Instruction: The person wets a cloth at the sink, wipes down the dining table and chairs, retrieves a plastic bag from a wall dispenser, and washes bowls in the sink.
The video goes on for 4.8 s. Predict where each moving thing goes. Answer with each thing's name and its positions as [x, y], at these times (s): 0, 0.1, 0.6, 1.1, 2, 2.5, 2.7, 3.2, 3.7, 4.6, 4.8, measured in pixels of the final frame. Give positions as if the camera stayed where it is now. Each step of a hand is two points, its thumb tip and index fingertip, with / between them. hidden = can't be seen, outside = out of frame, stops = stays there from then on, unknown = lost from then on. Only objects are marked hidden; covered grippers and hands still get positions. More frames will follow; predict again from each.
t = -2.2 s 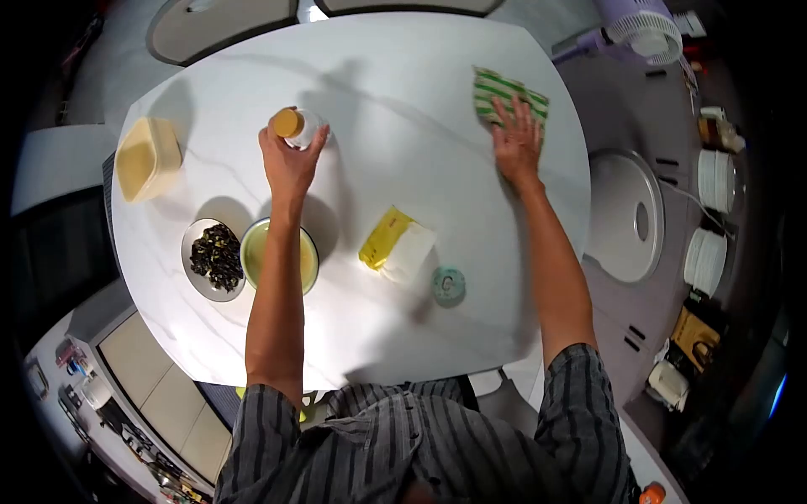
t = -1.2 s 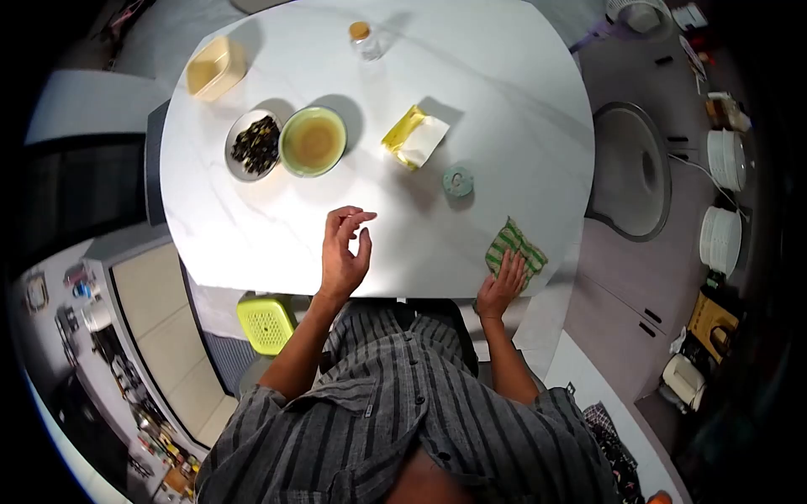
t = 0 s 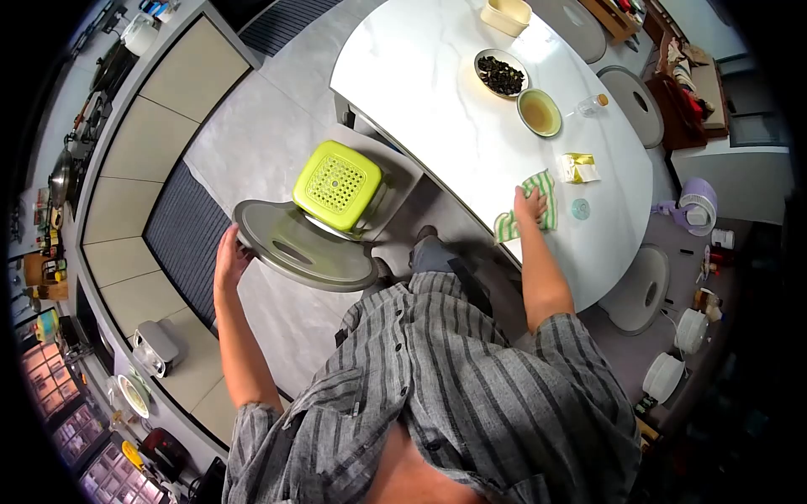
green and white striped cloth: [530, 207] [532, 199] [539, 194] stops
gray chair with lime green booster stool: [305, 247] [304, 246] [304, 249] [320, 248] [344, 230] [338, 225] stops
gray folding chair: [552, 327] [552, 327] [552, 327] [552, 327] [552, 327] [552, 327] [552, 327] [472, 363] [470, 375] [467, 329] [476, 311]
left hand: [234, 227]/[239, 223] [235, 224]/[238, 224] [240, 209]/[247, 216] [252, 216]/[262, 220] [289, 182]/[297, 188] [281, 172]/[293, 178] [258, 192]/[260, 200] [440, 371]/[425, 370] [443, 380]/[441, 379] [432, 306]/[435, 314] [447, 279]/[446, 288]
right hand: [516, 189]/[536, 187] [521, 179]/[538, 177] [417, 239]/[413, 241] [380, 267]/[374, 272] [405, 264]/[395, 264] [418, 273]/[416, 277] [513, 378]/[525, 379] [507, 429]/[501, 426] [494, 421]/[491, 419] [501, 371]/[497, 369] [512, 350]/[506, 348]

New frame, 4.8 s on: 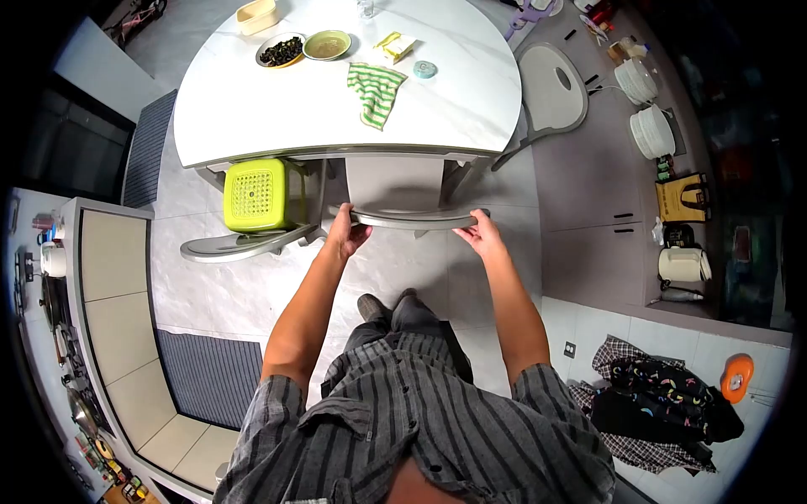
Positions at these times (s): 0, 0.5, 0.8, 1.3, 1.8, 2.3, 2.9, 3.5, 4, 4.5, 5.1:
green and white striped cloth: [376, 91] [376, 91] [375, 88] [496, 105] [399, 110] [265, 103] [194, 150] [338, 134] [399, 80] [385, 186] [486, 347]
gray folding chair: [406, 209] [394, 178] stops
left hand: [351, 204]/[361, 213] [342, 181]/[355, 193] [371, 207]/[379, 209] [374, 204]/[383, 210] [323, 311]/[331, 312] [277, 341]/[284, 340] [245, 341]/[250, 338] [204, 308]/[207, 299] [287, 131]/[308, 129] [377, 163]/[406, 163] [520, 343]/[521, 359]
right hand: [472, 211]/[468, 216] [474, 124]/[489, 118] [346, 91]/[360, 70] [496, 112]/[488, 96] [387, 118]/[379, 95] [247, 114]/[243, 100] [188, 159]/[179, 167] [339, 128]/[330, 138] [424, 67]/[405, 63] [410, 190]/[414, 182] [587, 425]/[591, 417]

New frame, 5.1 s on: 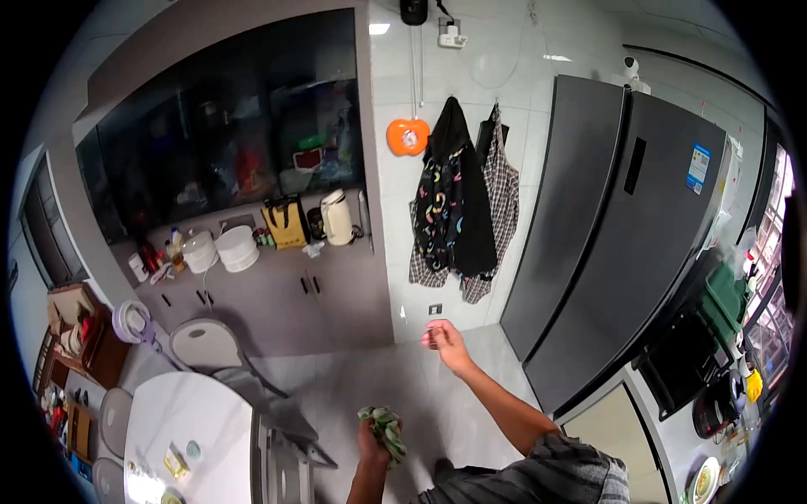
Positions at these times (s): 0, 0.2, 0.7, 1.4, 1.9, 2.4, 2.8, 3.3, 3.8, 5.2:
green and white striped cloth: [385, 431] [402, 390] [408, 331] [360, 272] [366, 266] [370, 267] [373, 272] [372, 279] [386, 289] [352, 301]
shorter fan pull cord: [421, 68] [421, 68] [421, 68] [420, 68] [420, 67] [420, 67] [420, 67] [420, 67] [420, 67] [421, 91]
left hand: [367, 413]/[380, 410] [388, 372]/[399, 370] [401, 314]/[411, 314] [357, 259]/[367, 259] [364, 254]/[374, 255] [368, 255]/[378, 257] [372, 260]/[381, 262] [370, 264]/[382, 269] [382, 275]/[392, 276] [349, 291]/[357, 290]
right hand: [433, 329]/[427, 328] [451, 285]/[445, 286] [440, 165]/[439, 168] [413, 106]/[419, 109] [404, 115]/[407, 117] [404, 121]/[409, 123] [400, 113]/[402, 115] [398, 113]/[399, 116] [411, 114]/[409, 114] [407, 112]/[407, 113]

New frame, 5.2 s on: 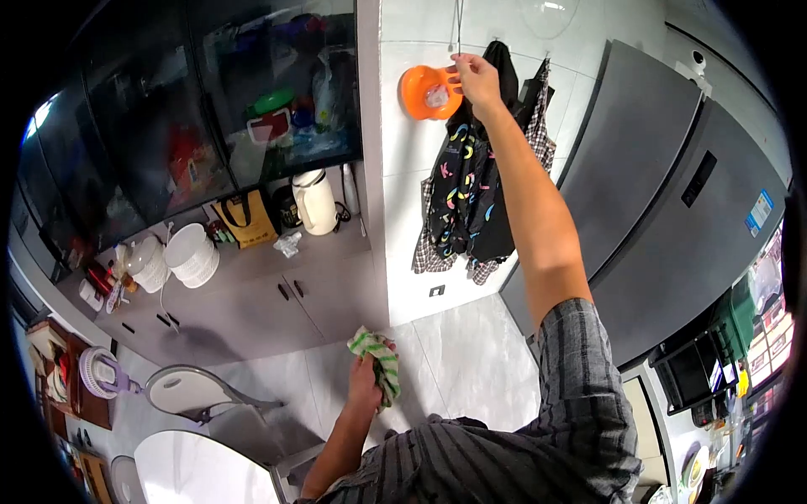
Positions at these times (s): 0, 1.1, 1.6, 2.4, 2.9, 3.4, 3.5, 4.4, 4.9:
green and white striped cloth: [378, 362] [379, 361] [390, 376] [423, 356] [462, 385] [472, 396] [470, 401] [434, 368] [447, 382]
shorter fan pull cord: [460, 28] outside stops
left hand: [372, 348]/[381, 343] [369, 344]/[380, 336] [379, 358]/[391, 350] [426, 353]/[418, 333] [454, 383]/[451, 374] [455, 399]/[454, 389] [459, 395]/[471, 386] [422, 353]/[437, 353] [435, 372]/[449, 371]
right hand: [456, 59]/[452, 60] [453, 52]/[444, 55] [454, 41]/[444, 47] [426, 348]/[423, 342] [474, 371]/[472, 365] [482, 383]/[480, 376] [470, 389]/[466, 383] [437, 344]/[436, 340] [449, 374]/[446, 366]

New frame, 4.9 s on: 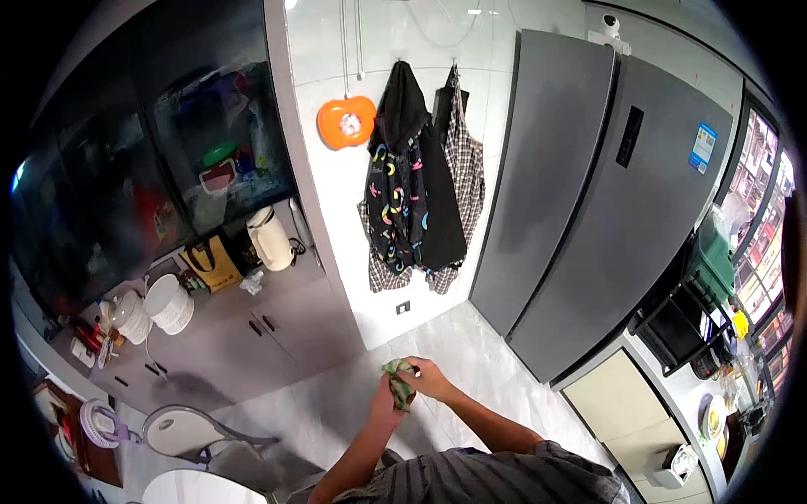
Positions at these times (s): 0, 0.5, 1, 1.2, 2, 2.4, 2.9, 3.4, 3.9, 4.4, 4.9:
green and white striped cloth: [400, 381] [488, 406] [528, 419] [526, 423] [532, 412] [507, 425] [466, 394] [443, 380] [420, 365] [388, 356] [393, 342]
longer fan pull cord: [344, 48] [344, 48] [344, 48] [344, 48] [344, 48] [344, 48] [344, 48] [344, 48] [344, 48] [341, 31] [347, 27]
left hand: [386, 373]/[401, 370] [467, 407]/[468, 407] [518, 400]/[524, 402] [519, 403]/[524, 403] [527, 401]/[533, 402] [504, 412]/[506, 410] [470, 413]/[476, 411] [436, 387]/[441, 385] [412, 357]/[417, 355] [380, 349]/[386, 345] [386, 336]/[391, 333]
right hand: [399, 372]/[396, 366] [502, 389]/[492, 391] [545, 406]/[531, 402] [537, 413]/[528, 412] [538, 407]/[533, 402] [625, 372]/[624, 366] [651, 451]/[659, 447] [494, 384]/[483, 383] [396, 134]/[401, 134] [340, 102]/[342, 97] [358, 85]/[357, 83]

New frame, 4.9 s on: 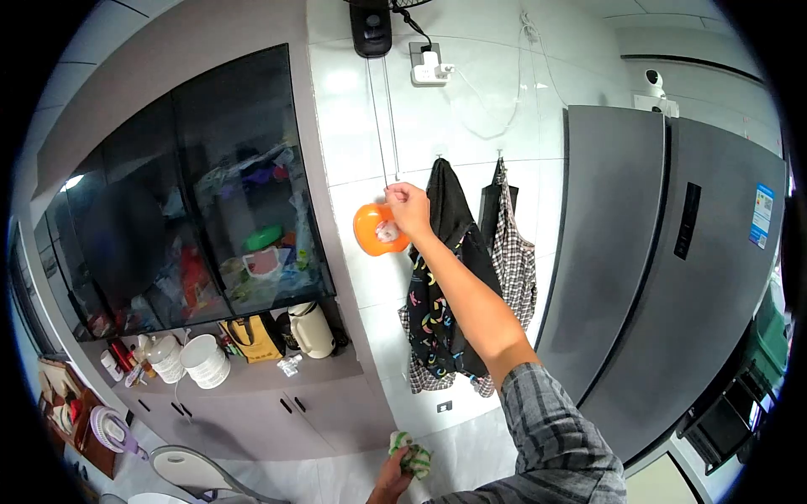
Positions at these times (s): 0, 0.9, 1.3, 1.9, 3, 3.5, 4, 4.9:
green and white striped cloth: [411, 455] [413, 476] stops
left hand: [404, 449]/[412, 445] [405, 469]/[414, 465] [405, 470]/[415, 466] [408, 471]/[417, 468] [406, 474]/[415, 471] [403, 474]/[413, 471] [403, 475]/[412, 472] [406, 471]/[419, 472]
right hand: [388, 193]/[389, 190] [385, 192]/[386, 193] [387, 196]/[388, 197] [395, 196]/[395, 197] [394, 196]/[394, 197] [394, 196]/[394, 197] [392, 197]/[393, 198] [393, 203]/[396, 205]

